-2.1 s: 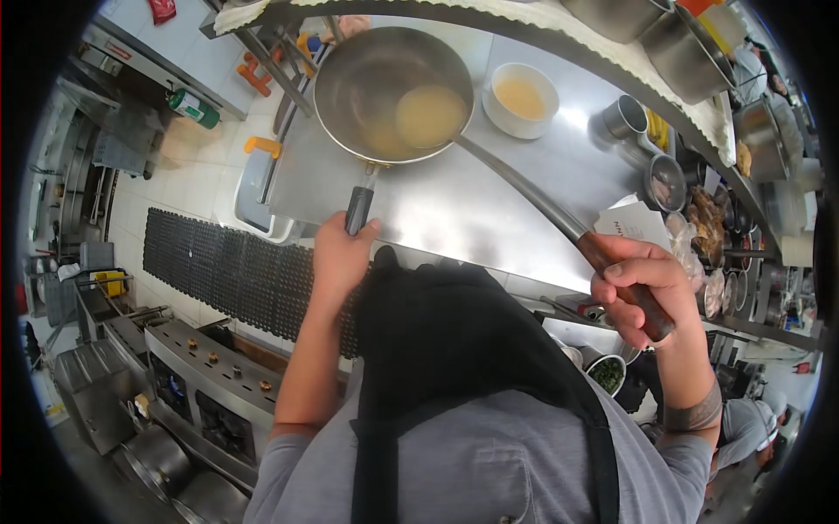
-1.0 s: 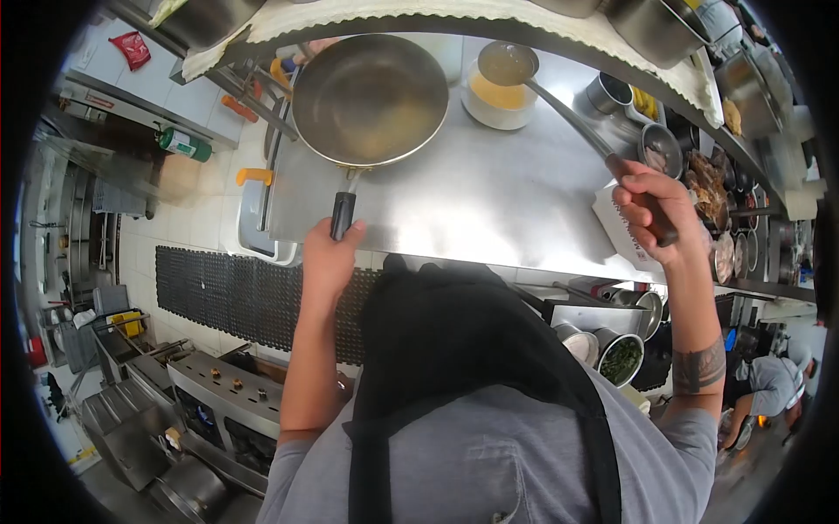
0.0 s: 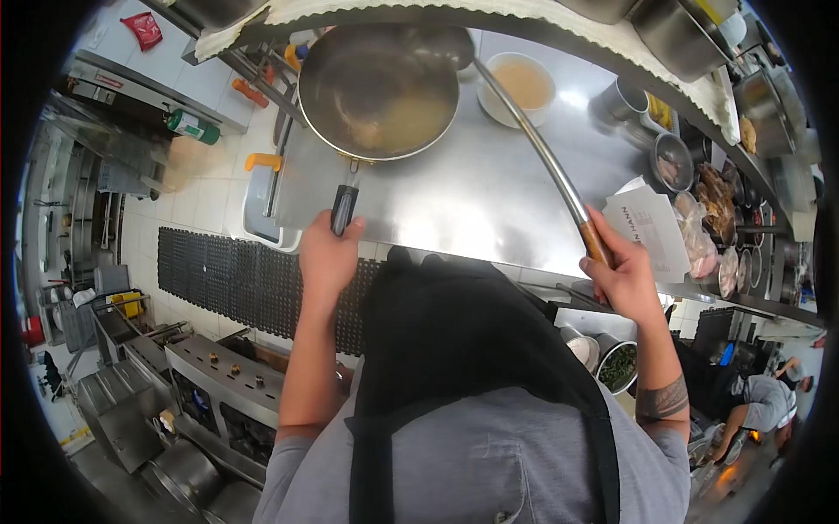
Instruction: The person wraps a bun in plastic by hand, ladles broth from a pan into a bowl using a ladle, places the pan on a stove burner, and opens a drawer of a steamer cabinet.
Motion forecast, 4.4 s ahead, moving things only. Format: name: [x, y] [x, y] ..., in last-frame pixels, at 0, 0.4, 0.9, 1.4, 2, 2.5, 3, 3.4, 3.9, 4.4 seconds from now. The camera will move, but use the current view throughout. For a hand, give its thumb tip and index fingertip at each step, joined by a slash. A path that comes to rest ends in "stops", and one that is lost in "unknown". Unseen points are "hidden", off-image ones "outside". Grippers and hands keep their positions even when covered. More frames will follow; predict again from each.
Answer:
metal frying pan with black handle: [378, 94] [382, 95] [391, 95] [390, 97] [381, 100] [381, 97] [388, 92] [388, 94] [374, 110] [354, 130]
long steel ladle with wooden handle: [534, 138] [525, 158] [521, 191] [589, 117] [594, 132] [583, 138] [522, 168] [518, 179] [591, 137] [561, 145]
left hand: [358, 219]/[345, 231] [367, 221]/[350, 233] [378, 226]/[365, 242] [377, 221]/[366, 241] [371, 225]/[361, 241] [369, 222]/[359, 237] [373, 216]/[355, 226] [377, 216]/[360, 230] [367, 239]/[355, 255] [351, 263]/[343, 277]
right hand: [588, 265]/[590, 213] [588, 278]/[580, 233] [637, 269]/[601, 254] [699, 214]/[661, 188] [622, 211]/[613, 186] [607, 249]/[616, 211] [582, 279]/[580, 226] [632, 288]/[595, 252] [666, 219]/[641, 198] [624, 220]/[589, 199]

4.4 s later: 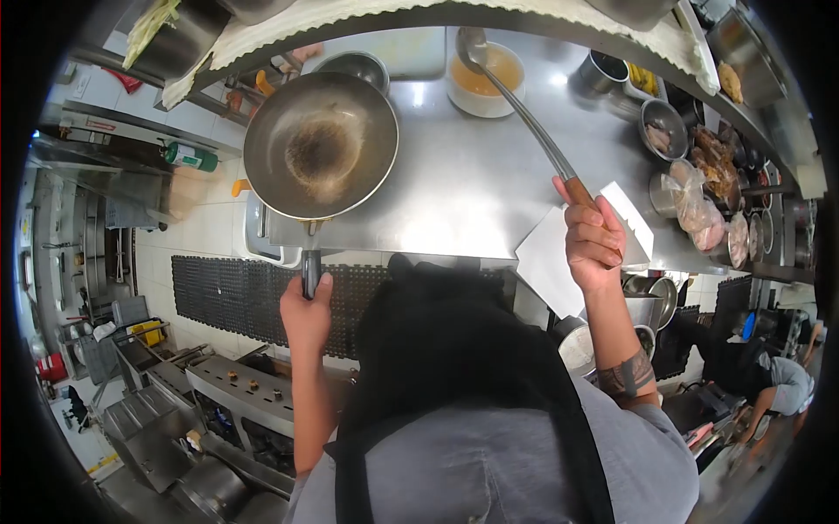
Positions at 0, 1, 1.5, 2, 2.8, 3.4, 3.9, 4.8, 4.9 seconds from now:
metal frying pan with black handle: [321, 147] [238, 346] [215, 427] [207, 427] [209, 429] [253, 459] [260, 461] stops
long steel ladle with wooden handle: [535, 128] [236, 363] [217, 421] [224, 443] stops
left hand: [326, 276]/[321, 290] [277, 419]/[279, 415] [237, 432]/[243, 431] [213, 419]/[216, 414] [202, 403]/[204, 403] [234, 423]/[233, 420] [255, 416]/[252, 408] [247, 386]/[257, 386] [249, 381]/[260, 383]
right hand: [599, 200]/[555, 181] [293, 377]/[287, 357] [223, 415]/[221, 406] [209, 288]/[214, 285] [173, 274]/[178, 271] [164, 305]/[168, 304] [164, 299]/[167, 295] [159, 274]/[164, 274] [161, 270]/[166, 270]

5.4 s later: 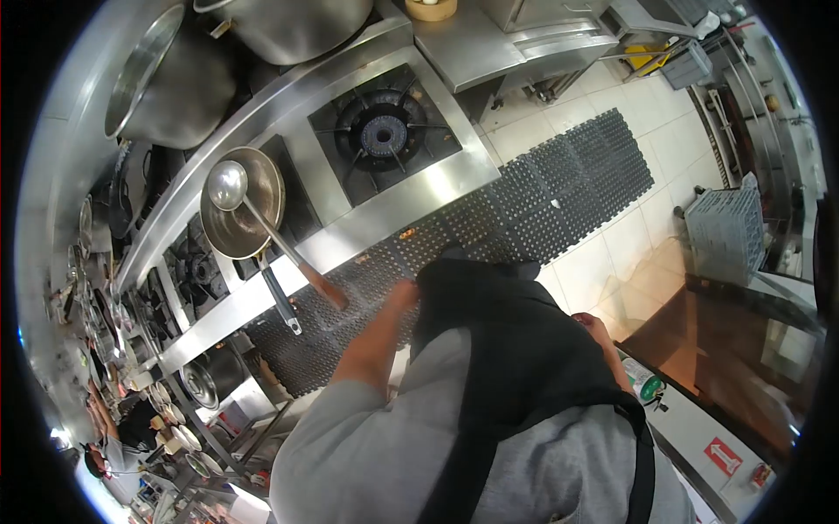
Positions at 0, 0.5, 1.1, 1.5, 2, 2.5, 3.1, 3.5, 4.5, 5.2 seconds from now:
left hand: [417, 294]/[413, 294] [441, 262]/[433, 261] [620, 198]/[612, 193] [568, 169]/[563, 167] [663, 121]/[660, 122] [641, 138]/[635, 134] [701, 189]/[702, 184] [699, 276]/[698, 271] [675, 259]/[672, 257] [662, 260]/[657, 263]
right hand: [576, 324]/[572, 319] [596, 324]/[592, 323] [613, 348]/[609, 346] [582, 340]/[579, 342] [701, 263]/[697, 264] [645, 280]/[639, 280] [629, 311]/[626, 312] [562, 333]/[561, 333] [633, 159]/[629, 159] [627, 142]/[628, 142]

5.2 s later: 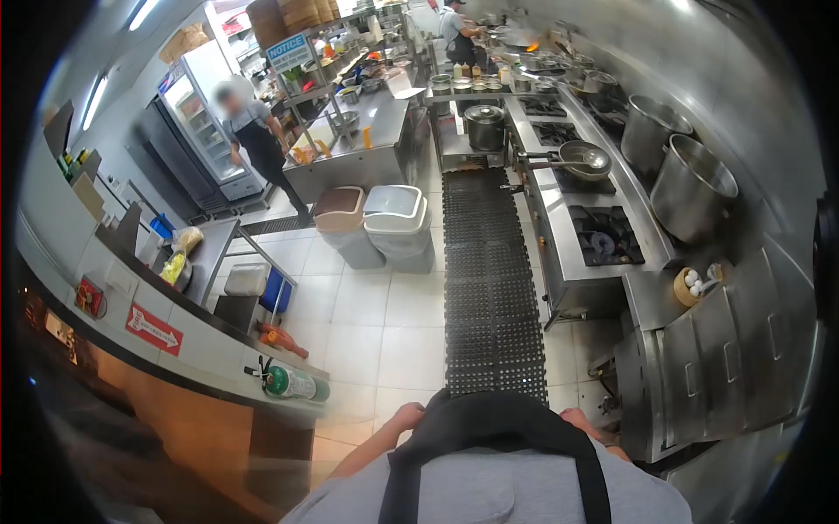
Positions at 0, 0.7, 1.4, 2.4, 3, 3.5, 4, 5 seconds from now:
left hand: [424, 419]/[422, 415] [406, 445]/[403, 446] [397, 461]/[393, 465] [486, 489]/[476, 486] [426, 498]/[424, 500] [387, 495]/[382, 499] [389, 496]/[385, 496] [379, 502]/[376, 503]
right hand: [558, 418]/[557, 421] [553, 437]/[550, 437] [547, 456]/[543, 452] [581, 502]/[580, 501] [554, 482]/[554, 480] [521, 484]/[527, 484] [513, 479]/[518, 479] [511, 488]/[515, 485]

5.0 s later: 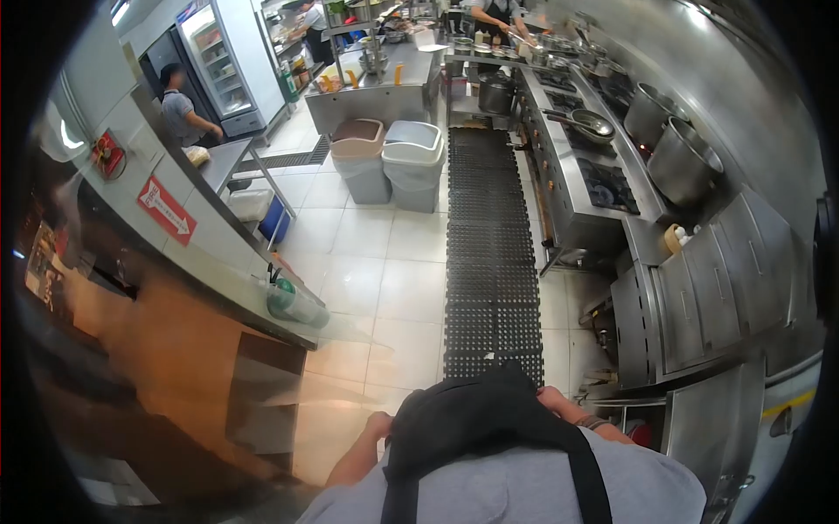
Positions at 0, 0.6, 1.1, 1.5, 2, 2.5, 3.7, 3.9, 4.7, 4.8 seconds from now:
left hand: [397, 421]/[391, 424] [402, 409]/[394, 413] [399, 418]/[389, 423] [398, 420]/[391, 423] [399, 414]/[387, 418] [399, 423]/[389, 423] [383, 403]/[379, 404] [388, 389]/[386, 390] [499, 326]/[502, 319] [513, 323]/[517, 317]
right hand: [532, 401]/[534, 400] [533, 398]/[535, 400] [533, 394]/[535, 396] [533, 394]/[535, 394] [530, 399]/[535, 398] [531, 398]/[534, 398] [540, 407]/[541, 409] [544, 408]/[544, 410] [580, 401]/[579, 405] [582, 401]/[580, 403]

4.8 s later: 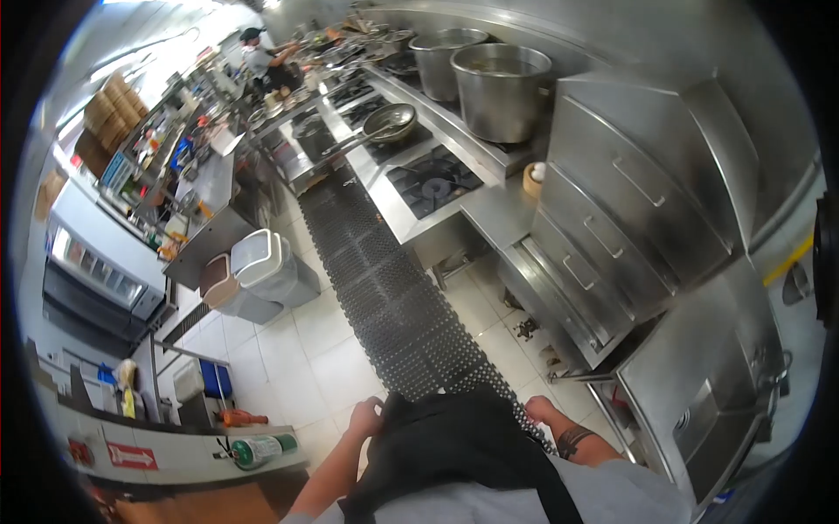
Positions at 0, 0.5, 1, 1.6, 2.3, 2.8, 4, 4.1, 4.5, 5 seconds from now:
left hand: [378, 417]/[381, 407] [346, 422]/[345, 425] [333, 403]/[334, 402] [318, 360]/[319, 360] [301, 392]/[301, 391] [291, 326]/[293, 331] [304, 369]/[305, 371] [313, 388]/[313, 390] [309, 394]/[313, 393] [357, 363]/[357, 362]
right hand: [525, 415]/[525, 417] [525, 426]/[526, 423] [466, 370]/[467, 375] [200, 290]/[222, 295] [178, 169]/[133, 230] [355, 278]/[368, 283] [417, 350]/[426, 353] [419, 362]/[429, 365] [451, 396]/[457, 399] [480, 427]/[482, 427]

